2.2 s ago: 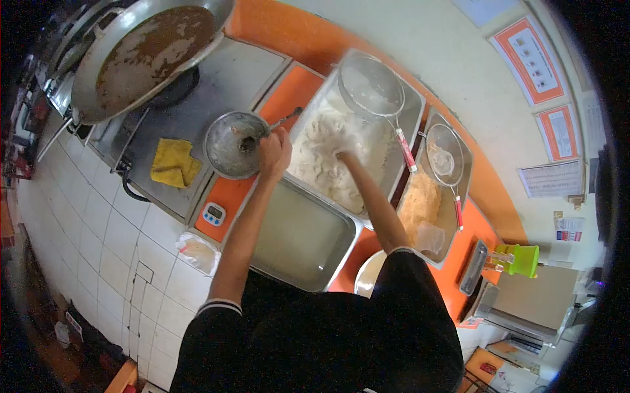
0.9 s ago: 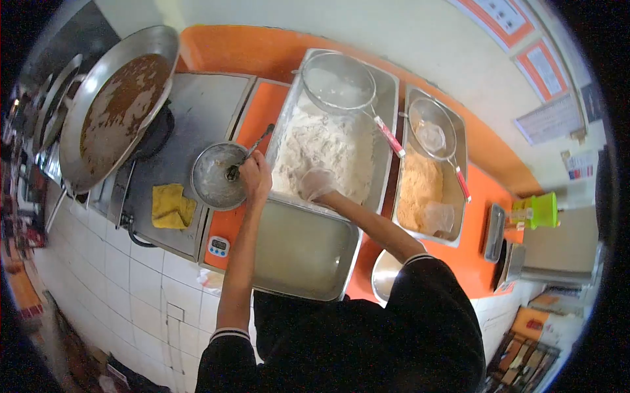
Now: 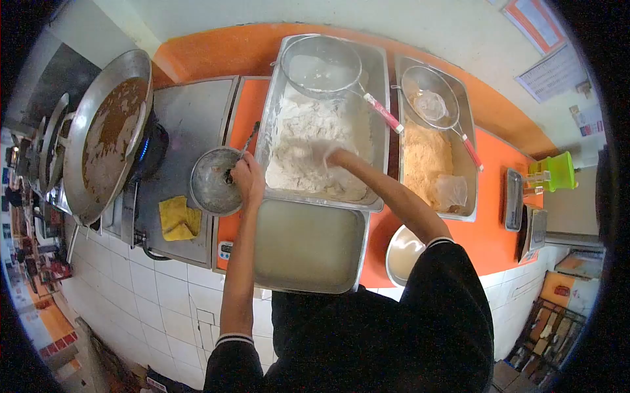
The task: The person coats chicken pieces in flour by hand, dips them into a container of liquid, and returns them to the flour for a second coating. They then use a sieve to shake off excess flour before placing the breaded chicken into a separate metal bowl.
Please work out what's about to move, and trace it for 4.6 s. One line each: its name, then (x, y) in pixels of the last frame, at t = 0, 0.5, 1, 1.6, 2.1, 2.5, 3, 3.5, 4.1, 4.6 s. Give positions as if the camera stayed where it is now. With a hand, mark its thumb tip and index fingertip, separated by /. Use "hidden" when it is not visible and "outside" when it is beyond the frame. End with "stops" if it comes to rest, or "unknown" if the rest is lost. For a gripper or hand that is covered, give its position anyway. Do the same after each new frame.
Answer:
flour-coated chicken pieces: (311, 157) (310, 146) (304, 148) (306, 154) (309, 151) (302, 154) (300, 147) (313, 148) (316, 161) (308, 150)
right hand: (306, 163)/(298, 151) (295, 170)/(288, 151) (288, 132)/(286, 114) (321, 124)/(323, 112) (291, 137)/(289, 128) (294, 178)/(281, 167) (296, 152)/(287, 140) (312, 167)/(302, 157) (332, 189)/(325, 179) (314, 148)/(308, 137)

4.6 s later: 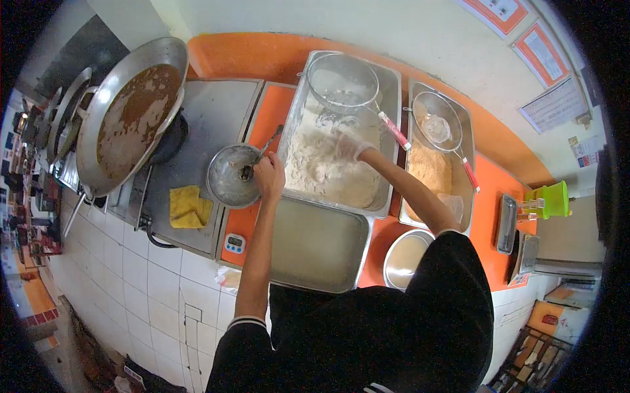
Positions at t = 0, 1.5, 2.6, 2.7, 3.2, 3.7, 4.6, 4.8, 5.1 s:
flour-coated chicken pieces: (323, 157) (319, 157) (327, 160) (331, 163) (319, 168) (324, 163) (319, 160) (321, 163) (313, 167)
right hand: (329, 156)/(324, 145) (308, 149)/(307, 147) (324, 156)/(321, 148) (327, 152)/(324, 144) (318, 176)/(317, 163) (334, 168)/(329, 150) (322, 151)/(314, 142) (303, 140)/(300, 135) (297, 157)/(294, 157)

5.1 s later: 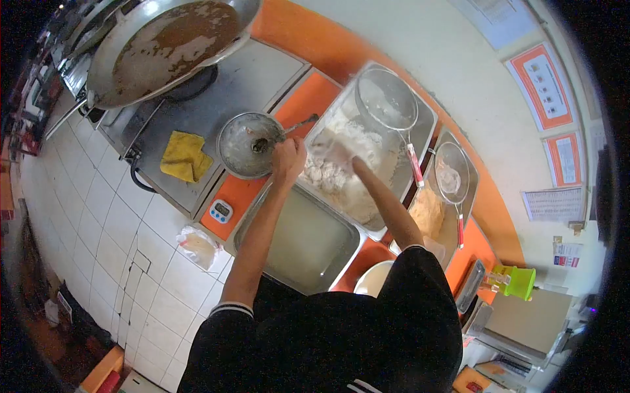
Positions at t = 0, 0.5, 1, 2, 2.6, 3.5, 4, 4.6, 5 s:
flour-coated chicken pieces: (329, 167) (324, 168) (334, 167) (334, 166) (341, 179) (335, 164) (348, 176) (333, 175) (333, 168)
left hand: (298, 138)/(295, 150) (300, 137)/(295, 149) (303, 139)/(298, 136) (300, 142)/(296, 152) (300, 142)/(295, 151) (305, 136)/(299, 146) (301, 141)/(296, 153) stops
right hand: (318, 151)/(314, 150) (316, 175)/(311, 160) (332, 163)/(323, 151) (317, 172)/(312, 162) (334, 175)/(329, 163) (319, 173)/(318, 153) (341, 183)/(337, 167) (324, 188)/(323, 172) (326, 171)/(324, 156)

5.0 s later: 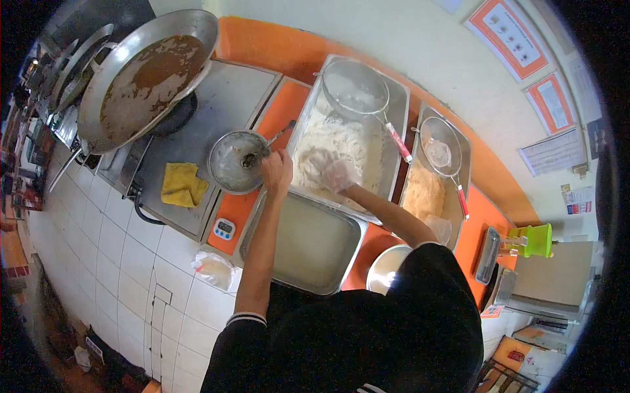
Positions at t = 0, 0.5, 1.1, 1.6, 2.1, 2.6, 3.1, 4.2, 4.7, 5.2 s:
flour-coated chicken pieces: (321, 167) (327, 173) (321, 170) (316, 171) (339, 165) (363, 84) (346, 84) stops
right hand: (314, 172)/(309, 159) (326, 159)/(321, 151) (316, 174)/(307, 161) (308, 182)/(302, 166) (334, 154)/(328, 143) (370, 67)/(359, 69) (352, 131)/(349, 128) (360, 84)/(355, 88) (332, 122)/(332, 122) (299, 177)/(302, 166)

